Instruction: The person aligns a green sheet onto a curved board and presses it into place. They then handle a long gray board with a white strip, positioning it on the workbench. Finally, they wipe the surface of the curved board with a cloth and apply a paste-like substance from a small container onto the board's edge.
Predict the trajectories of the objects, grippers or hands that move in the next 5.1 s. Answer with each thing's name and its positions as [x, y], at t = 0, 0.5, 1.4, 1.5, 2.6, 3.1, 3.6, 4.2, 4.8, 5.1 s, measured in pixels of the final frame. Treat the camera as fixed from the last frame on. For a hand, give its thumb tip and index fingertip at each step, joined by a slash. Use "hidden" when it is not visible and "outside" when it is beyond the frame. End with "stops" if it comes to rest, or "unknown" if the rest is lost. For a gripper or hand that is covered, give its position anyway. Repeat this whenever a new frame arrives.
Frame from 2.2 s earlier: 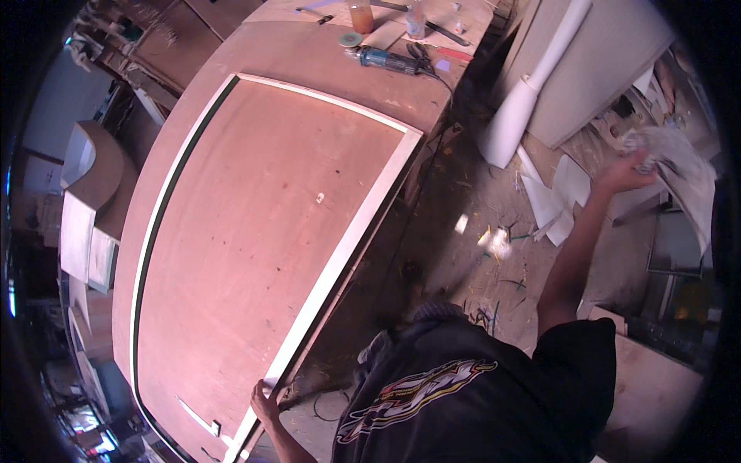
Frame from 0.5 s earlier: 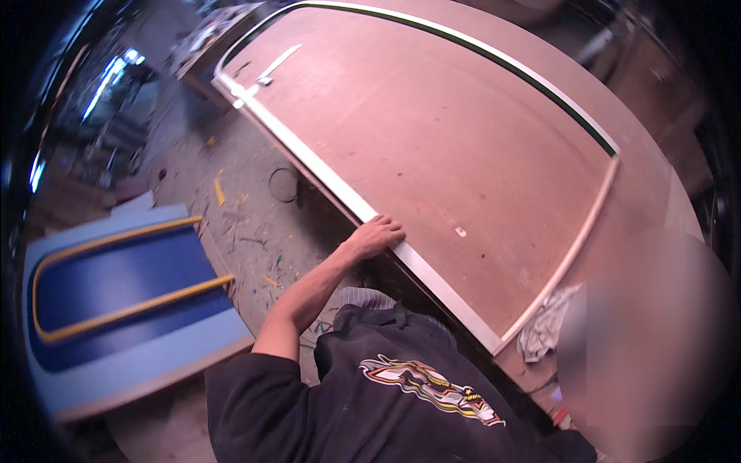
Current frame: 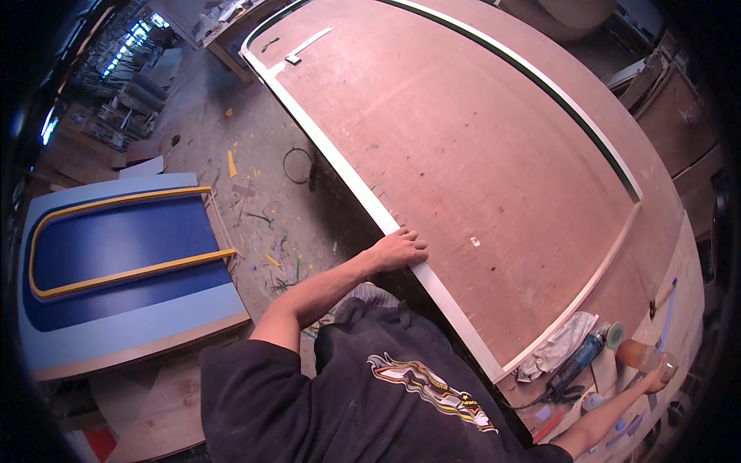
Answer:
plastic bottle of amber glue: [643, 358] [641, 360] [332, 219] [339, 228] [435, 144] [440, 152] stops
tan glue spreader card: hidden hidden [378, 218] [384, 227] [492, 319] [452, 286] [427, 283] [421, 289] [424, 292] [421, 281]
left hand: [411, 263]/[422, 258] [429, 289]/[453, 261] [339, 251]/[352, 210] [342, 259]/[359, 217] [442, 160]/[435, 119] [427, 231]/[439, 222] [419, 256]/[429, 257] [419, 236]/[433, 238] [425, 255]/[429, 251] [425, 239]/[432, 247]
right hand: [667, 355]/[671, 372] [651, 389]/[668, 383] [364, 272]/[410, 239] [376, 272]/[405, 240] [498, 347]/[494, 339] [465, 306]/[460, 311] [438, 294]/[440, 283] [430, 299]/[440, 281] [435, 298]/[437, 291] [433, 293]/[436, 289]

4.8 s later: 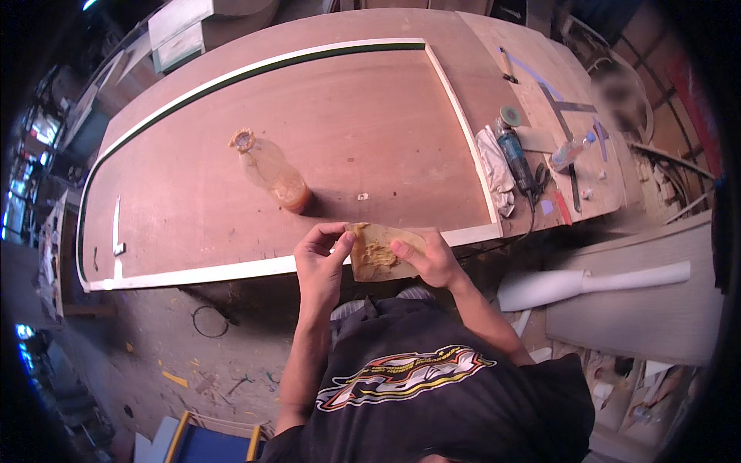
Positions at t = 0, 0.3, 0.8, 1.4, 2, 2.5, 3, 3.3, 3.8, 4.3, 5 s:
tan glue spreader card: [383, 252] [372, 250] [372, 250] [368, 257] [362, 257] [304, 301] [234, 382] [196, 413] [158, 421] [128, 368] [106, 353]
left hand: [351, 233]/[349, 228] [337, 224]/[348, 224] [347, 237]/[345, 225] [341, 239]/[341, 229] [331, 240]/[329, 238] [274, 302]/[269, 298] [220, 406]/[213, 404] [193, 441]/[186, 442] [150, 431]/[142, 433] [120, 381]/[115, 384] [108, 376]/[106, 375]
right hand: [395, 243]/[389, 241] [389, 244]/[387, 242] [387, 248]/[385, 245] [381, 256]/[377, 250] [376, 255]/[382, 255] [323, 294]/[325, 291] [244, 367]/[234, 371] [198, 400]/[193, 399] [153, 418]/[158, 414] [124, 365]/[132, 363] [108, 344]/[109, 348]

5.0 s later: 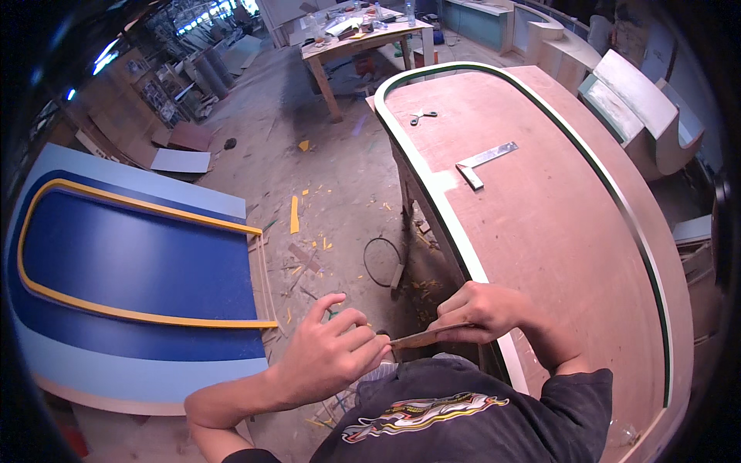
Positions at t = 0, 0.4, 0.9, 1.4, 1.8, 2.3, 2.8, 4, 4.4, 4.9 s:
tan glue spreader card: [426, 338] [435, 269] [365, 263] [366, 268] [361, 274] [367, 276] [374, 266] [375, 257] [372, 264] [369, 261]
left hand: [384, 353]/[379, 343] [293, 325]/[288, 318] [347, 261]/[330, 228] [339, 288]/[324, 236] [338, 252]/[352, 240] [343, 248]/[352, 242] [345, 253]/[336, 230] [311, 293]/[285, 266] [371, 288]/[353, 252] [334, 295]/[297, 239]
right hand: [444, 338]/[433, 334] [448, 269]/[444, 272] [380, 261]/[381, 272] [378, 270]/[382, 276] [377, 272]/[380, 281] [375, 274]/[381, 278] [381, 270]/[388, 274] [390, 252]/[388, 262] [381, 262]/[384, 269] [384, 258]/[387, 269]

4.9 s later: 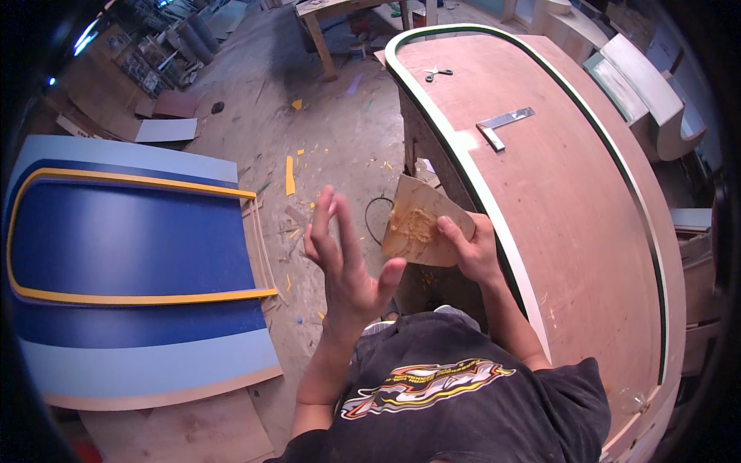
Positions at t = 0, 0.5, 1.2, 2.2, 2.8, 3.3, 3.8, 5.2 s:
tan glue spreader card: [420, 223] [428, 219] [423, 235] [416, 247] [417, 242] [419, 248] [419, 246] [402, 250]
left hand: [405, 266]/[351, 197] [432, 278]/[396, 219] [400, 236]/[395, 204] [396, 217]/[399, 208] [391, 232]/[383, 213] [393, 254]/[395, 230] [397, 255]/[397, 228] [372, 249]/[381, 243]
right hand: [441, 219]/[438, 232] [443, 216]/[441, 229] [442, 222]/[438, 234] [428, 232]/[425, 239] [434, 229]/[431, 235] [433, 230]/[429, 238] [435, 228]/[433, 237] [417, 228]/[411, 233]

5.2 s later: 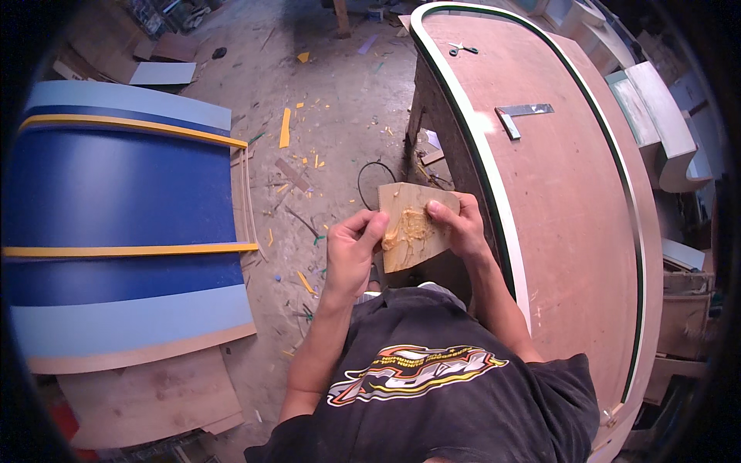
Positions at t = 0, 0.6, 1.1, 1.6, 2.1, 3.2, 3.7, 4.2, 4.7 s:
tan glue spreader card: [413, 226] [400, 189] [408, 152] [388, 184] [399, 196] [473, 224] [477, 217] [475, 221] [463, 217]
left hand: [382, 220]/[391, 214] [358, 185]/[379, 183] [341, 157]/[362, 141] [366, 158]/[369, 141] [396, 167]/[385, 159] [454, 168]/[473, 186] [458, 173]/[476, 178] [458, 178]/[471, 177] [449, 180]/[452, 180]
right hand: [433, 204]/[423, 208] [417, 185]/[418, 192] [418, 169]/[414, 166] [380, 205]/[382, 189] [385, 216]/[387, 198] [470, 231]/[464, 213] [478, 225]/[470, 210] [471, 226]/[464, 210] [462, 233]/[455, 208]

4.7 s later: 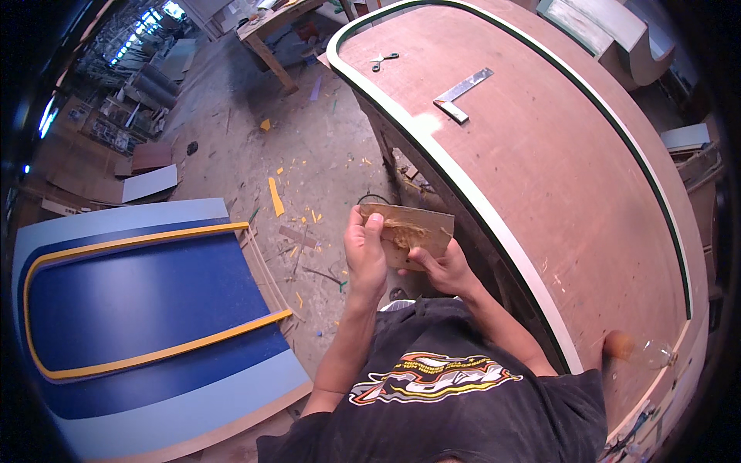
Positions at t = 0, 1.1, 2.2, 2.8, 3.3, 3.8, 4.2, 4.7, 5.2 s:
tan glue spreader card: [408, 236] [395, 238] [302, 250] [289, 219] [291, 157] [301, 126] [300, 99] [286, 84] [284, 83]
left hand: [376, 211]/[383, 208] [360, 222]/[367, 221] [269, 235]/[281, 232] [258, 210]/[269, 206] [270, 147]/[274, 146] [284, 115]/[286, 114] [281, 96]/[285, 92] [274, 77]/[275, 73] [281, 72]/[283, 71]
right hand: [411, 252]/[402, 229] [398, 268]/[392, 250] [315, 248]/[308, 248] [301, 211]/[294, 217] [303, 148]/[295, 161] [311, 118]/[304, 130] [312, 91]/[304, 104] [288, 79]/[287, 85] [282, 80]/[285, 85]

